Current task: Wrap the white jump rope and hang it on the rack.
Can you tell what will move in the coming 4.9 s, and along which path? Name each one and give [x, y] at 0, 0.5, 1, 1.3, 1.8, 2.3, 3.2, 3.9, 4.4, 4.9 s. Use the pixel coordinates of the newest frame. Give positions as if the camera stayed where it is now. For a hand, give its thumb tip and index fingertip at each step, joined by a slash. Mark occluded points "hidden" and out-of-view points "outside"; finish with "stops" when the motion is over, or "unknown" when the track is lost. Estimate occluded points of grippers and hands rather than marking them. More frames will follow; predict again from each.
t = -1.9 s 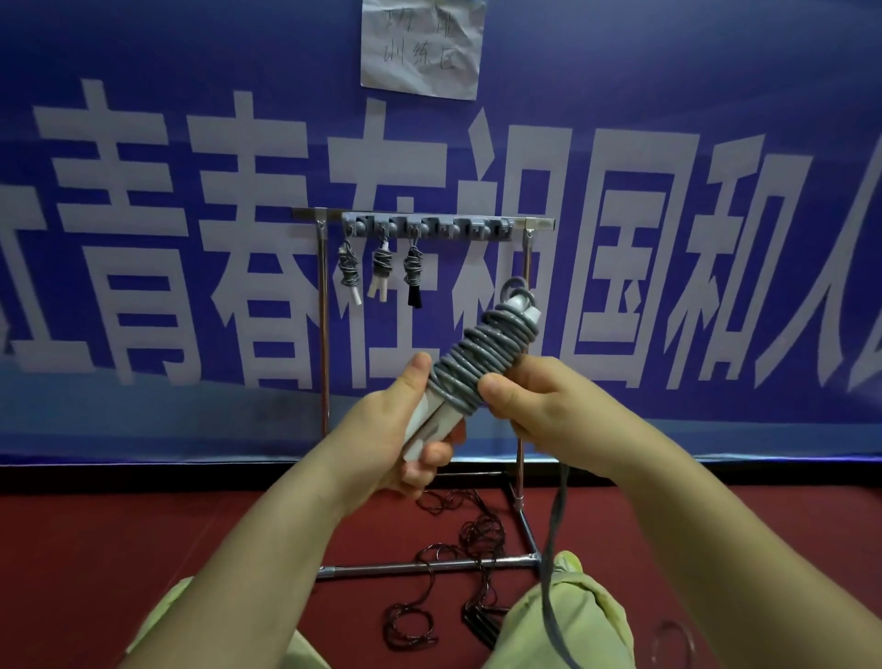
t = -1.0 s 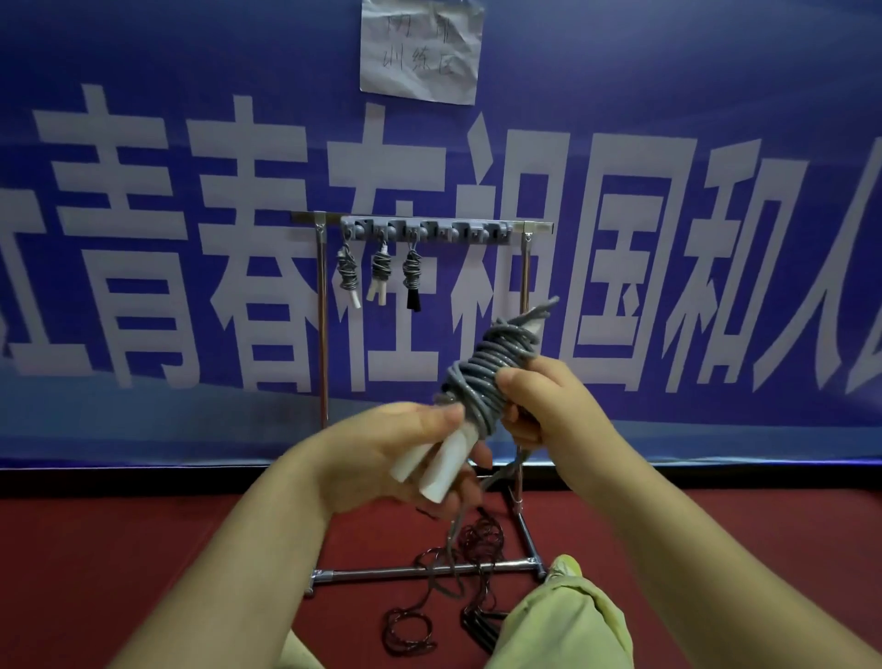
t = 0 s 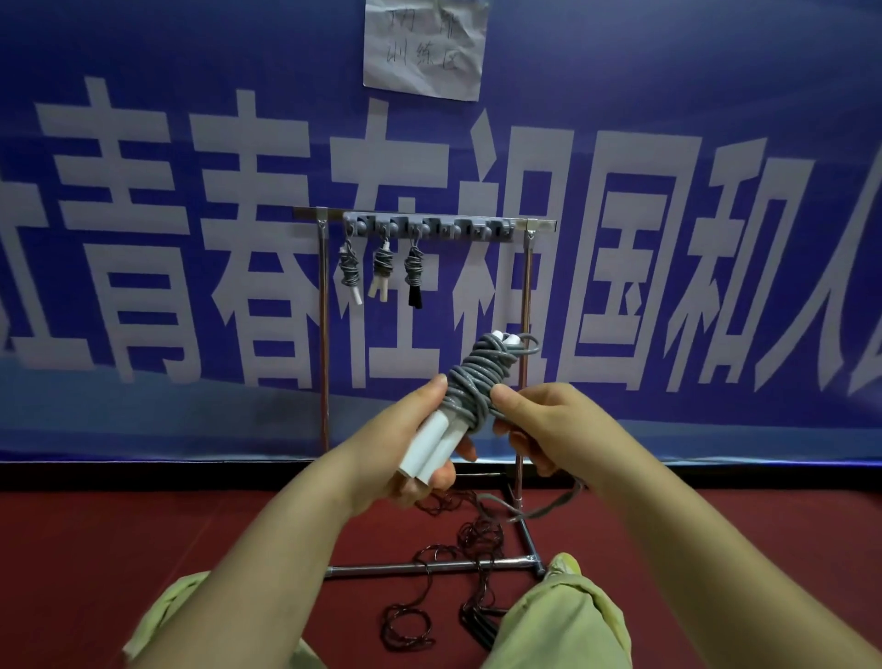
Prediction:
white jump rope with grey cord: [469, 393] [487, 382] [467, 423] [484, 434] [489, 406] [493, 407] [471, 442] [483, 419] [469, 415] [469, 426]
left hand: [457, 373]/[479, 440] [485, 415]/[454, 421] [459, 393]/[522, 490] [487, 402]/[504, 470] [467, 387]/[477, 468] [486, 414]/[464, 419] [461, 390]/[538, 472] [466, 401]/[481, 456] [463, 422]/[450, 429] [488, 439]/[445, 435]
right hand: [484, 384]/[491, 434] [487, 375]/[470, 394] [484, 417]/[487, 423] [502, 435]/[503, 439] [510, 417]/[541, 453] [513, 406]/[486, 450] [496, 416]/[460, 421] [506, 397]/[494, 433] [506, 382]/[457, 414] [493, 398]/[470, 427]

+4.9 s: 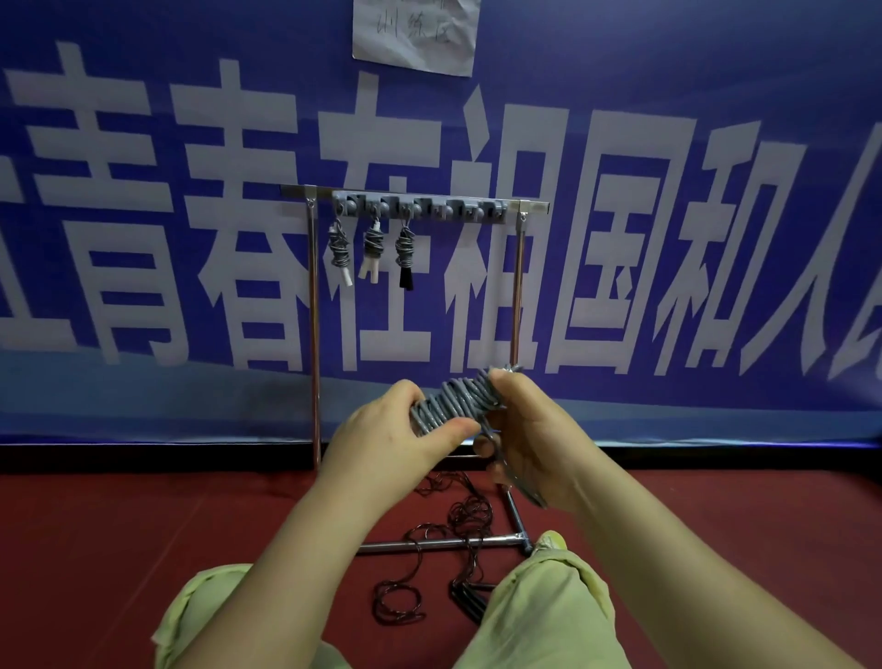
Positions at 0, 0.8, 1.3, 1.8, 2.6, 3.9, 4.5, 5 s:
white jump rope with grey cord: [458, 403] [428, 451] [425, 455] [436, 426] [444, 443] [437, 478] [409, 445] [427, 343]
left hand: [476, 414]/[434, 412] [458, 457]/[445, 417] [452, 453]/[445, 416] [474, 425]/[450, 390] [468, 420]/[466, 396] [472, 449]/[469, 396] [437, 413]/[441, 377] [449, 301]/[414, 275]
right hand: [482, 375]/[458, 404] [487, 423]/[486, 428] [498, 405]/[510, 414] [494, 368]/[480, 371] [483, 371]/[464, 387] [452, 386]/[461, 388] [447, 310]/[437, 329] [449, 263]/[444, 270]

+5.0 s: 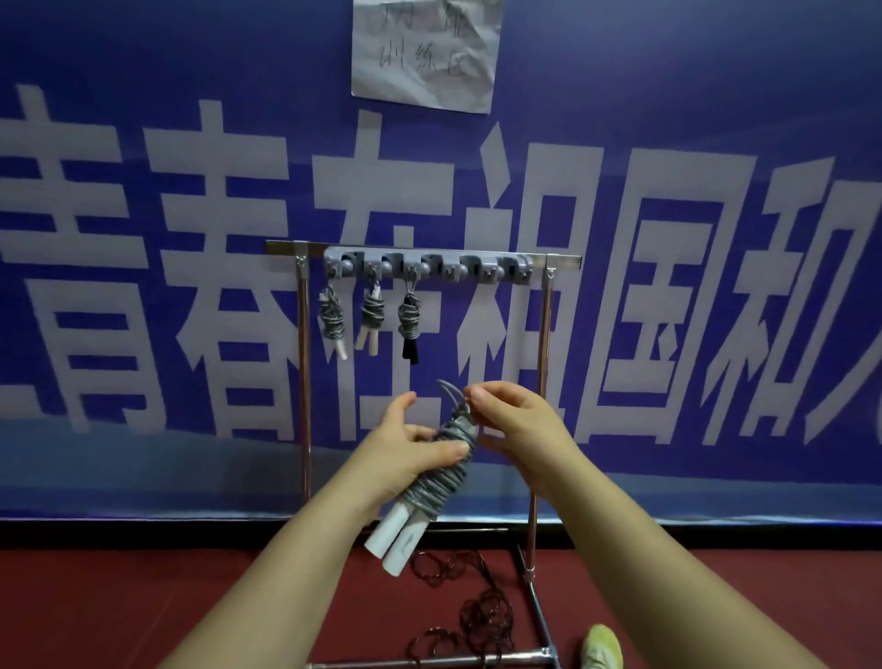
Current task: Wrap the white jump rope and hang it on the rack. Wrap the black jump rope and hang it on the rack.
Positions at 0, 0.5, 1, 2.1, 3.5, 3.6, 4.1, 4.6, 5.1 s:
white jump rope with grey cord: [436, 476] [444, 331] [445, 307] [445, 336] stops
black jump rope: [444, 640] [444, 640] [444, 640] [444, 640] [444, 640] [444, 640] outside outside [434, 566]
left hand: [466, 449]/[417, 390] [470, 328]/[432, 300] [455, 295]/[436, 286] [413, 457]/[410, 457] outside outside outside outside [435, 571]/[436, 590]
right hand: [465, 390]/[458, 397] [465, 284]/[452, 305] [461, 268]/[453, 279] [427, 453]/[431, 449] outside outside outside outside [468, 514]/[441, 530]

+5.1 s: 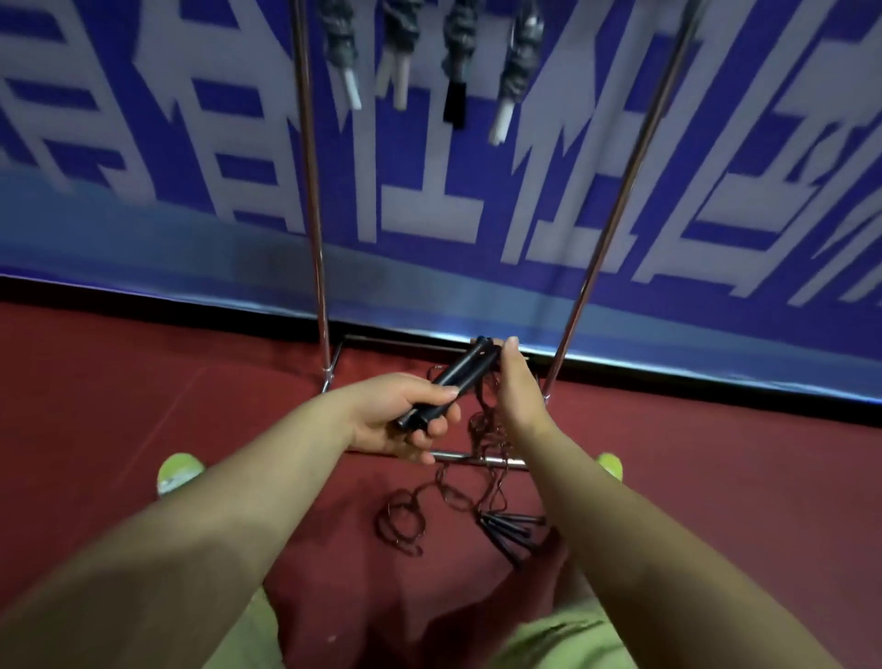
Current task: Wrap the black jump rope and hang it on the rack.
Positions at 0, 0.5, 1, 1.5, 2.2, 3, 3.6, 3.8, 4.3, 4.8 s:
black jump rope: [452, 383] [404, 415] [267, 384] hidden hidden [432, 568] [436, 593] [414, 529] hidden hidden
left hand: [458, 394]/[457, 415] [432, 440]/[446, 478] unknown
right hand: [508, 335]/[470, 349] [479, 290]/[494, 378] unknown

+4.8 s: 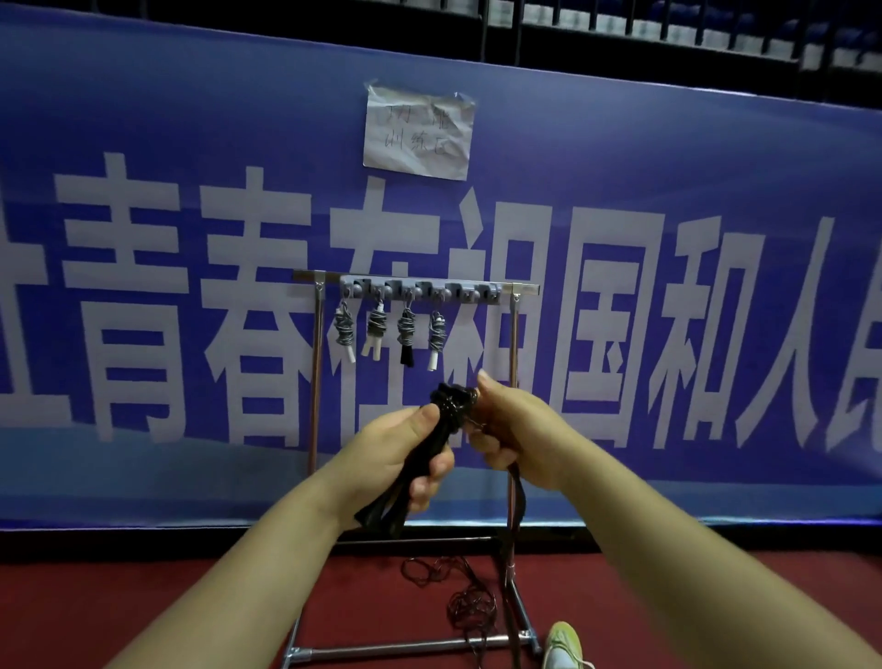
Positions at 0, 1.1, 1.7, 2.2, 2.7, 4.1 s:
black jump rope: [425, 448] [466, 435] [464, 446] [466, 459] [472, 449] [469, 478]
left hand: [443, 400]/[464, 430] [473, 416]/[471, 466] [479, 478]/[450, 465] [464, 443]/[488, 504] [460, 462]/[451, 505] [455, 460]/[474, 531]
right hand: [465, 376]/[456, 417] [502, 392]/[490, 439] [480, 415]/[473, 455] [483, 416]/[454, 441] [481, 439]/[476, 458] [488, 441]/[475, 439]

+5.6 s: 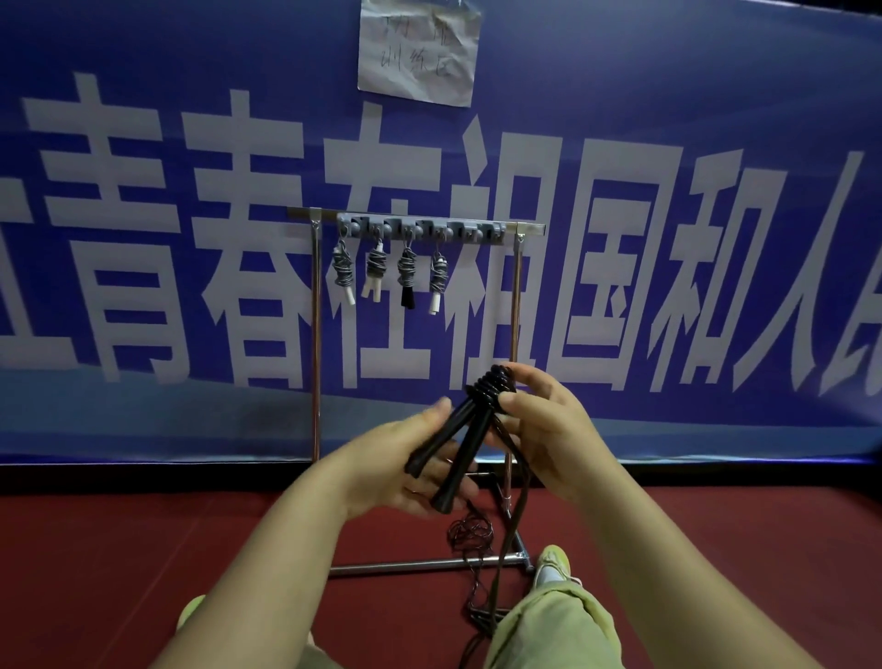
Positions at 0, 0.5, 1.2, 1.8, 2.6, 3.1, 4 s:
black jump rope: [469, 421] [473, 425] [482, 415] [482, 424] [485, 421] [484, 383] [481, 393]
left hand: [454, 400]/[479, 464] [451, 406]/[475, 473] [460, 425]/[447, 450] [467, 417]/[491, 465] [463, 420]/[470, 479] [455, 397]/[445, 428] [459, 382]/[499, 454]
right hand: [489, 401]/[487, 370] [498, 419]/[492, 381] [493, 407]/[483, 417] [495, 410]/[501, 363] [490, 416]/[499, 400] [496, 385]/[506, 380] [503, 366]/[507, 340]

